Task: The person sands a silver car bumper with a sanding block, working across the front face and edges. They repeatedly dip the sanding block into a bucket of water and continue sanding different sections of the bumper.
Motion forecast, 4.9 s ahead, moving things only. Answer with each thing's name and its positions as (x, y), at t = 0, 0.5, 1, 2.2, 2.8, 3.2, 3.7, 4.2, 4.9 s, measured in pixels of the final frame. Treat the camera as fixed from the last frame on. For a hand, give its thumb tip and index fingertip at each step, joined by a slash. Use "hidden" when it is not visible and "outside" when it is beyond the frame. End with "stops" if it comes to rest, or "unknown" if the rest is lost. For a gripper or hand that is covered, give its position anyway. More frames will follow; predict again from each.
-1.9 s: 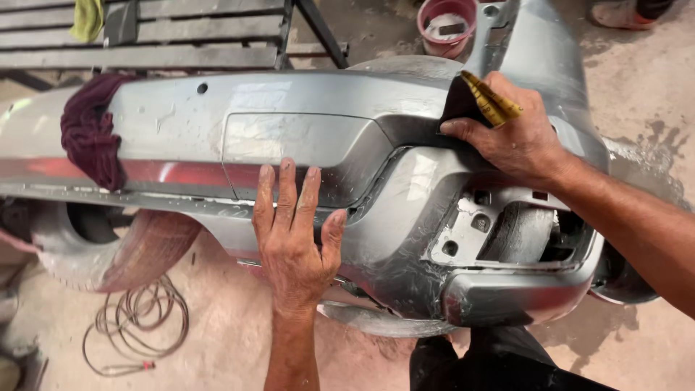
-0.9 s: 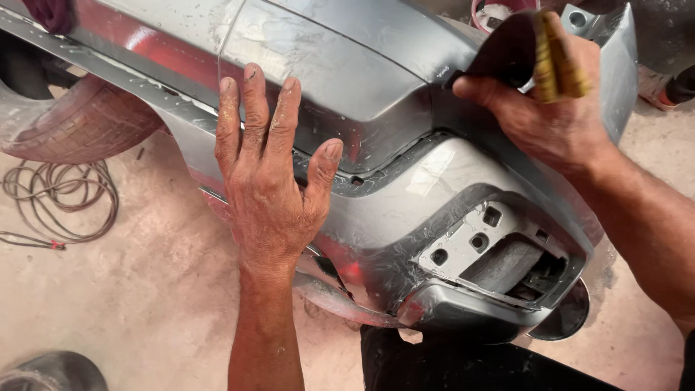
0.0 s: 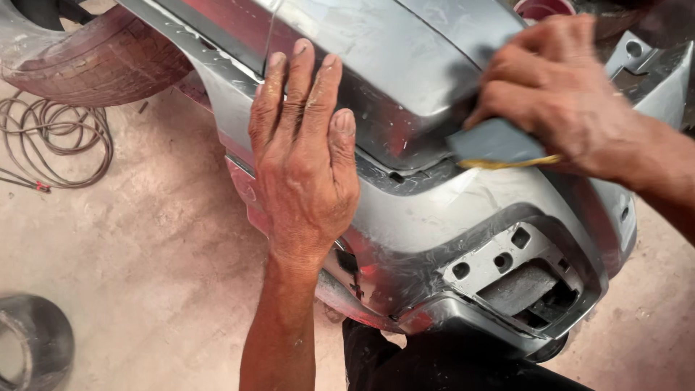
yellow sanding block wrapped in gray sandpaper: (497, 144) (437, 158) (372, 144) (324, 139) (367, 156) (335, 126) (312, 118) (370, 126) (374, 166)
left hand: (341, 109)/(332, 60) (319, 122)/(303, 77) (239, 152)/(223, 104) (239, 163)/(232, 122) (247, 166)/(235, 127) (244, 167)/(233, 130) (241, 165)/(230, 128) (239, 166)/(227, 129) (233, 168)/(222, 127)
right hand: (468, 130)/(460, 118) (436, 165)/(441, 134) (367, 163)/(399, 136) (354, 152)/(354, 123) (339, 168)/(375, 140) (320, 143)/(357, 120) (284, 130)/(316, 98) (370, 126)/(356, 84) (410, 187)/(324, 104)

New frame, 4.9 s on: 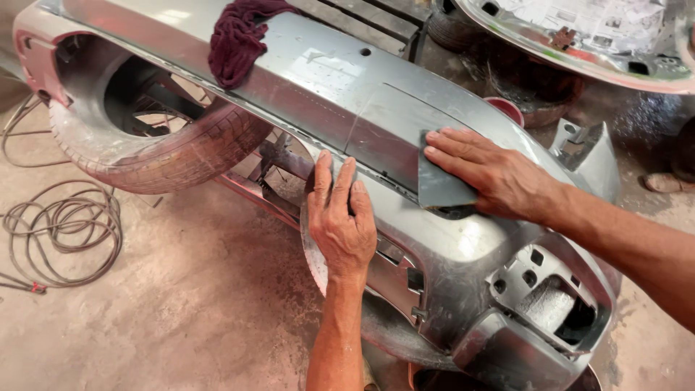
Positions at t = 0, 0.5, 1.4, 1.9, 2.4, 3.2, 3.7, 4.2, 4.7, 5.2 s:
yellow sanding block wrapped in gray sandpaper: (445, 177) (466, 138) (508, 184) (490, 201) (489, 189) (418, 173) (414, 157) (359, 132) (364, 136) (421, 137)
left hand: (357, 183)/(349, 158) (357, 187)/(352, 162) (360, 187)/(352, 165) (354, 189)/(349, 169) (356, 187)/(351, 167) (356, 185)/(351, 163) (357, 186)/(342, 160) (354, 184)/(333, 159) stops
right hand: (468, 191)/(415, 140) (460, 130)/(434, 107) (509, 179)/(501, 165) (493, 190)/(480, 181) (478, 201)/(469, 178) (413, 191)/(432, 167) (392, 168)/(413, 150) (363, 155)/(380, 132) (365, 154)/(389, 139) (390, 156)/(414, 132)

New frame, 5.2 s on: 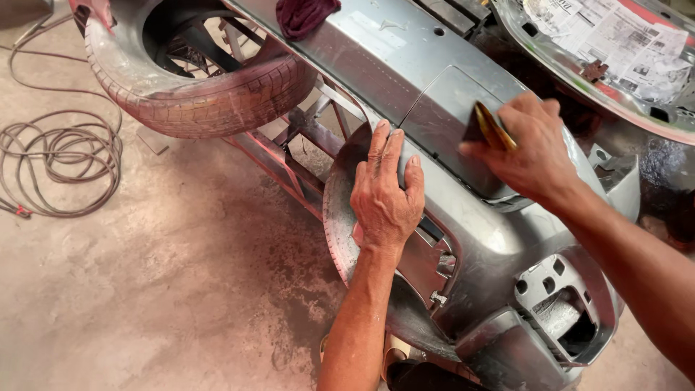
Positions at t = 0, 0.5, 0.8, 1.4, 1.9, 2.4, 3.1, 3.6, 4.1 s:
yellow sanding block wrapped in gray sandpaper: (488, 129) (471, 126) (446, 129) (436, 134) (511, 174) (507, 147) (544, 168) (572, 162) (534, 202)
right hand: (451, 143)/(480, 123) (441, 142)/(464, 120) (426, 130)/(448, 118) (430, 143)/(457, 133) (473, 178)/(500, 164) (478, 164)/(507, 152) (525, 186)/(541, 160) (524, 177)/(539, 152) (531, 194)/(528, 183)

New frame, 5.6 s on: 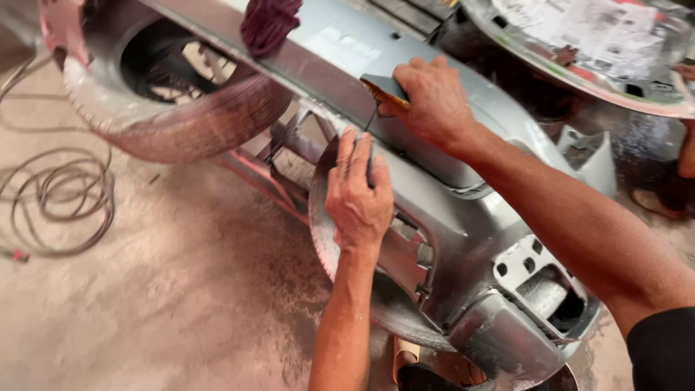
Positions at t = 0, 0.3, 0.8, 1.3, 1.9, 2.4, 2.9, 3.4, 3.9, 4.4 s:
yellow sanding block wrapped in gray sandpaper: (387, 91) (467, 166) (411, 138) (408, 138) (430, 151) (398, 133) (405, 132) (422, 121) (413, 93) (412, 119)
left hand: (376, 159)/(367, 137) (358, 161)/(336, 134) (350, 164)/(338, 145) (351, 166)/(339, 147) (350, 162)/(338, 145) stops
right hand: (376, 105)/(401, 88) (476, 170)/(455, 134) (427, 145)/(404, 114) (419, 147)/(389, 114) (439, 158)/(407, 125) (427, 147)/(390, 117) (429, 147)/(397, 110) (421, 139)/(403, 90) (441, 119)/(409, 81) (417, 138)/(401, 98)

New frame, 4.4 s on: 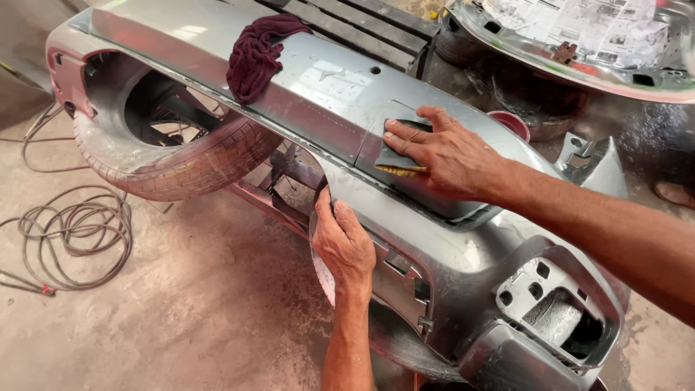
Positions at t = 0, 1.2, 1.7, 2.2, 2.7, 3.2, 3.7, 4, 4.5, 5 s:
yellow sanding block wrapped in gray sandpaper: (402, 151) (453, 177) (503, 142) (449, 172) (401, 154) (382, 138) (368, 125) (393, 125) (381, 118) (401, 157)
right hand: (409, 169)/(388, 131) (484, 212)/(475, 160) (486, 171)/(477, 149) (438, 184)/(455, 167) (416, 176)/(422, 153) (392, 159)/(403, 134) (382, 147)/(395, 126) (385, 142)/(406, 128) (380, 137)/(400, 121) (376, 157)/(403, 144)

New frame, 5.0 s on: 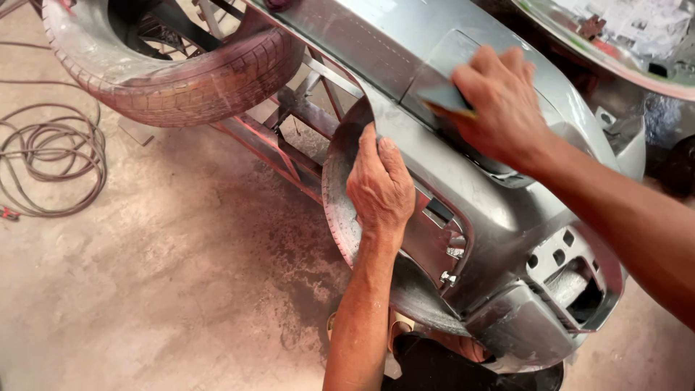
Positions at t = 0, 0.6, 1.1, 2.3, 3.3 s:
yellow sanding block wrapped in gray sandpaper: (447, 102) (407, 95) (478, 50) (492, 100) outside
left hand: (387, 139)/(375, 120) (388, 138)/(374, 120) (387, 140)/(374, 119) (374, 143)/(359, 131) (503, 130)/(476, 97)
right hand: (419, 98)/(452, 87) (409, 110)/(436, 96) (434, 81)/(470, 54) (487, 124)/(513, 81) outside

